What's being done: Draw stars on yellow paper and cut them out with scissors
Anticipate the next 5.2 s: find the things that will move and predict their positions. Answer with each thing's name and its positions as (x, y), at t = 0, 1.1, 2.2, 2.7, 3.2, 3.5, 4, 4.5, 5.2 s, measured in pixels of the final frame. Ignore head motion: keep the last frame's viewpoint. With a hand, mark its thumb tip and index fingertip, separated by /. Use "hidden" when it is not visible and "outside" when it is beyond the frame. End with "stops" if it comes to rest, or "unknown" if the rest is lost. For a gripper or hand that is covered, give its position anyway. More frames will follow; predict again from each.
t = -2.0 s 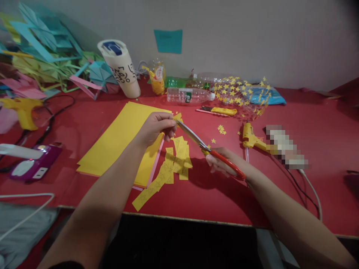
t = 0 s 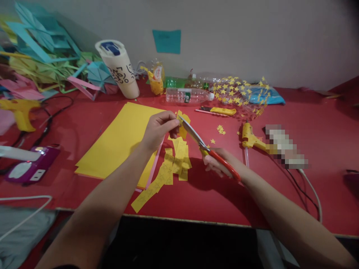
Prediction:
yellow paper strip with star cutouts: (183, 123) (183, 123) (173, 111) stops
left hand: (180, 122)/(177, 126) (180, 121)/(176, 126) (175, 116)/(172, 118) (176, 120)/(175, 122) (176, 121)/(174, 123) (176, 121)/(175, 123) (175, 121)/(173, 123) (174, 123)/(173, 126) (175, 124)/(173, 127)

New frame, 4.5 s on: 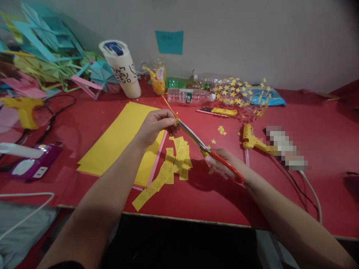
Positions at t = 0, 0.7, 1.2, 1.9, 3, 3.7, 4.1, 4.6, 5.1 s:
red-handled scissors: (209, 151) (208, 151) (208, 149) (207, 150) (216, 139) (221, 133) (220, 133) (228, 130) (212, 144)
yellow paper strip with star cutouts: (173, 113) (174, 111) (182, 119) (182, 121) (188, 131) (194, 144) (197, 145) (206, 146) (177, 109)
left hand: (176, 122)/(174, 125) (177, 123)/(175, 126) (181, 122)/(179, 126) (182, 122)/(177, 128) (193, 129)/(189, 134) (198, 143)/(202, 142) (201, 145)/(202, 130) (208, 149)/(201, 152) (181, 113)/(176, 115)
right hand: (197, 159)/(212, 166) (197, 161)/(209, 165) (198, 158)/(211, 165) (197, 155)/(208, 166) (201, 148)/(210, 154) (216, 144)/(219, 145) (208, 139)/(219, 146) (211, 138)/(221, 146) (201, 151)/(214, 157)

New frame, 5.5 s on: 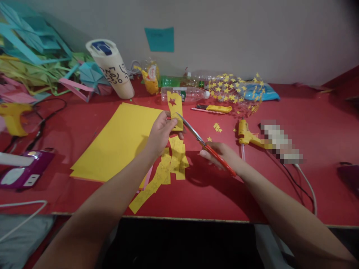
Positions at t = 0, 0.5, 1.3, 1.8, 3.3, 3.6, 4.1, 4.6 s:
left hand: (179, 118)/(174, 119) (178, 119)/(172, 119) (179, 119)/(174, 121) (179, 118)/(174, 120) (177, 119)/(178, 127) (178, 121)/(178, 130) stops
right hand: (194, 152)/(209, 158) (194, 153)/(208, 159) (194, 152)/(208, 159) (193, 152)/(207, 160) (195, 153)/(205, 160) stops

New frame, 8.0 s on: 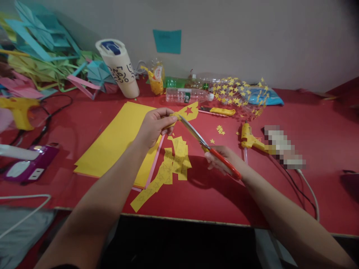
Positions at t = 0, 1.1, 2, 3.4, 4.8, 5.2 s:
yellow paper strip with star cutouts: (184, 115) (182, 112) (183, 114) (182, 114) (177, 117) (177, 117)
left hand: (178, 119)/(174, 120) (179, 119)/(175, 124) (183, 122)/(176, 129) (178, 117)/(172, 118) (180, 119)/(177, 120) (181, 119)/(178, 121)

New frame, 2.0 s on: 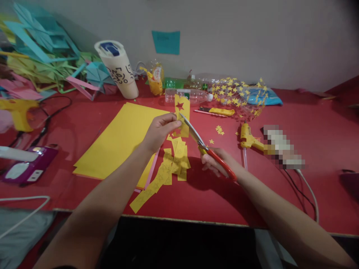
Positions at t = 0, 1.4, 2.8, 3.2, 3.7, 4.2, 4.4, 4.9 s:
yellow paper strip with star cutouts: (182, 115) (181, 115) (176, 118) (176, 118) (175, 118) (174, 116) stops
left hand: (182, 122)/(175, 129) (177, 118)/(171, 119) (179, 119)/(176, 121) (180, 119)/(177, 122) (179, 121)/(175, 123) (177, 119)/(173, 121) stops

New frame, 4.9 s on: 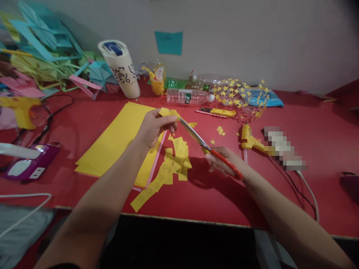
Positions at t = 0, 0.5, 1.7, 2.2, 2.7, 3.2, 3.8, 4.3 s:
yellow paper strip with star cutouts: (174, 115) (173, 114) (174, 115) (183, 119) (183, 120) (183, 119) (176, 116) (176, 111)
left hand: (178, 118)/(174, 121) (178, 119)/(175, 122) (179, 121)/(175, 121) (183, 124)/(177, 124) (184, 124)/(178, 125) (184, 124)/(178, 125) (182, 121)/(178, 121) (180, 118)/(175, 121)

